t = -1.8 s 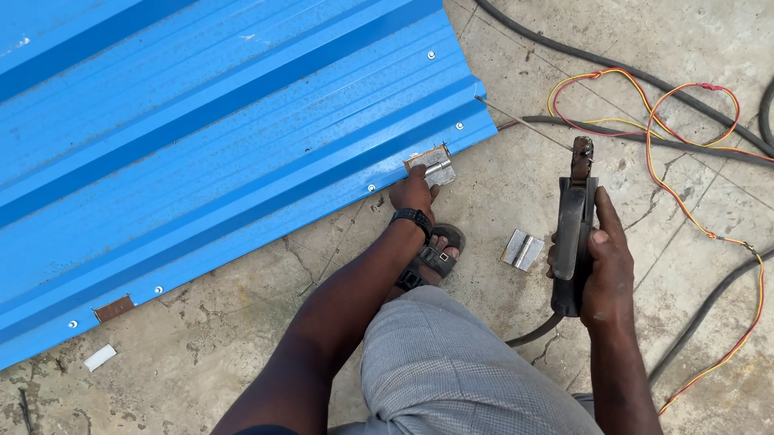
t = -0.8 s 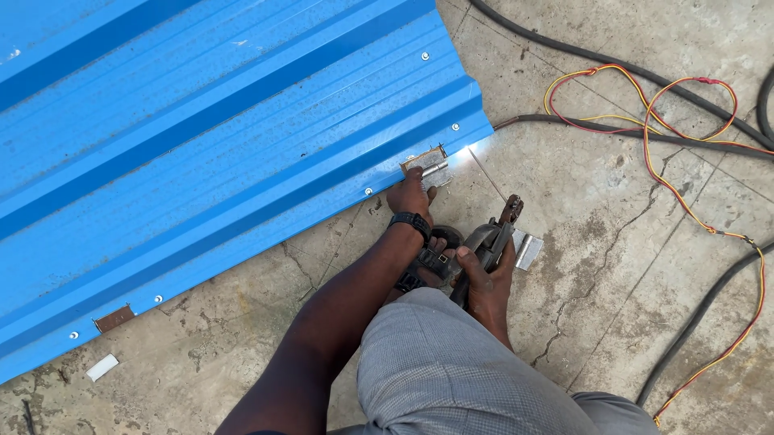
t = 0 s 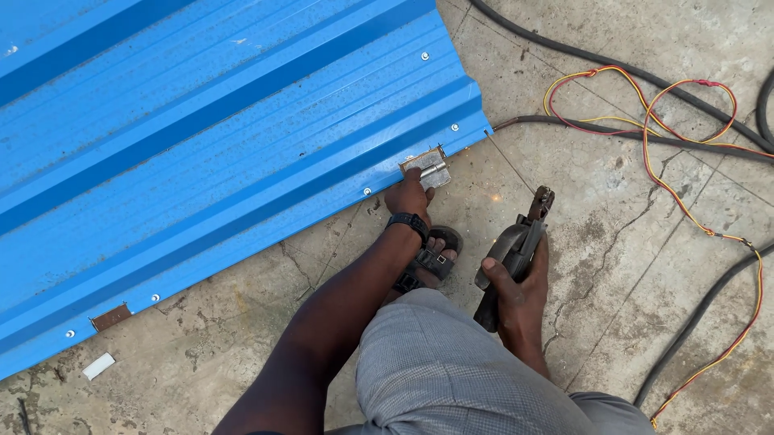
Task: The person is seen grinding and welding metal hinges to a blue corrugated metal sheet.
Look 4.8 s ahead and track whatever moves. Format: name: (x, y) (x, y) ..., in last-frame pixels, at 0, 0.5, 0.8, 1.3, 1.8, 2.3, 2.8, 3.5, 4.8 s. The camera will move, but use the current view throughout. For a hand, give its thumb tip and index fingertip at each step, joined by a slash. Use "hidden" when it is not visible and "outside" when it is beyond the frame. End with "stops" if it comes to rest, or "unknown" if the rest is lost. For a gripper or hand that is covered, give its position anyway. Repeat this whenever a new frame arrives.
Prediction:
black welding electrode holder with rod: (516, 254) (512, 233) (511, 233) (511, 234) (507, 235) (520, 235) (521, 243) (524, 267) (455, 261)
silver metal hinge: (428, 169) (426, 169) (427, 168) (428, 170) (429, 170) (428, 171) (428, 171) (433, 175) (450, 168)
left hand: (416, 169)/(415, 177) (415, 170)/(416, 177) (415, 171)/(417, 177) (413, 170)/(419, 181) (415, 170)/(420, 181) (416, 170)/(418, 178) (416, 171)/(417, 178) (426, 187)/(429, 188) (245, 299)/(218, 325)
right hand: (483, 262)/(535, 229) (477, 266)/(532, 210) (475, 266)/(532, 210) (475, 266)/(531, 211) (470, 270)/(528, 210) (472, 267)/(542, 207) (472, 273)/(540, 222) (475, 283)/(515, 267) (442, 304)/(474, 255)

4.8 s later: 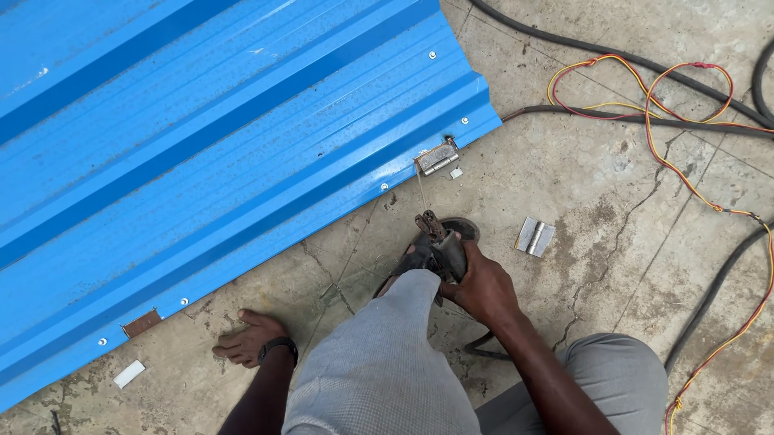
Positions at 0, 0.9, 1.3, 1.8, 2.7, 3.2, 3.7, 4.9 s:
black welding electrode holder with rod: (446, 250) (441, 253) (441, 255) (443, 254) (440, 254) (440, 253) (441, 254) (532, 209)
left hand: (247, 301)/(222, 328) (233, 309)/(216, 337) stops
right hand: (436, 291)/(464, 244) (427, 291)/(458, 249) (427, 292)/(459, 251) (430, 292)/(459, 251) (431, 291)/(457, 257) (429, 289)/(456, 256) (428, 291)/(458, 256) (523, 219)/(549, 174)

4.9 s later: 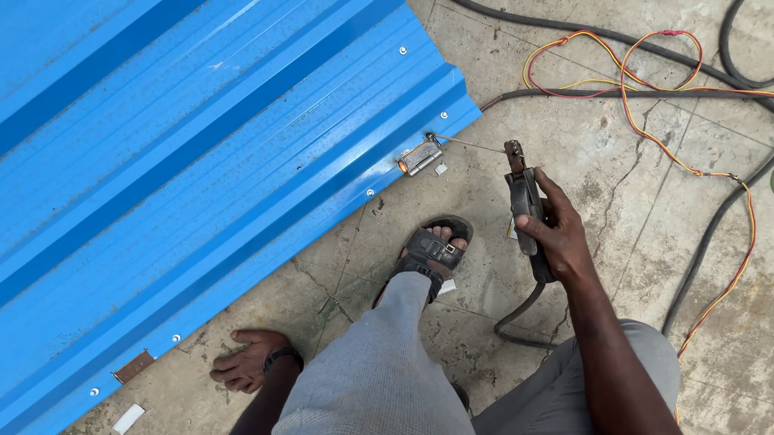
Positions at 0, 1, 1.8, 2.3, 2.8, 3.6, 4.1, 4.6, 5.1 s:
black welding electrode holder with rod: (526, 209) (522, 205) (523, 201) (521, 200) (517, 197) (524, 194) (525, 239) (388, 194) (402, 196)
right hand: (518, 220)/(540, 172) (497, 229)/(535, 178) (496, 232)/(536, 173) (491, 236)/(530, 173) (489, 237)/(526, 172) (491, 231)/(529, 171) (508, 230)/(514, 221) (383, 196)/(384, 180) (390, 185)/(390, 170)

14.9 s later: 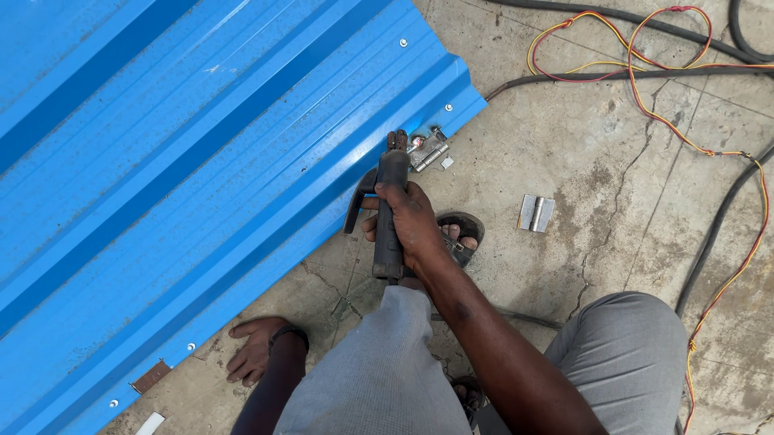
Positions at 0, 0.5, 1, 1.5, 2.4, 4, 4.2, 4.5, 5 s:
black welding electrode holder with rod: (391, 202) (392, 201) (390, 203) hidden hidden (532, 225) (526, 239) (524, 242) (511, 253)
silver metal hinge: (428, 150) (428, 150) (428, 150) (428, 150) (428, 150) (428, 150) (428, 150) (428, 150) (433, 173)

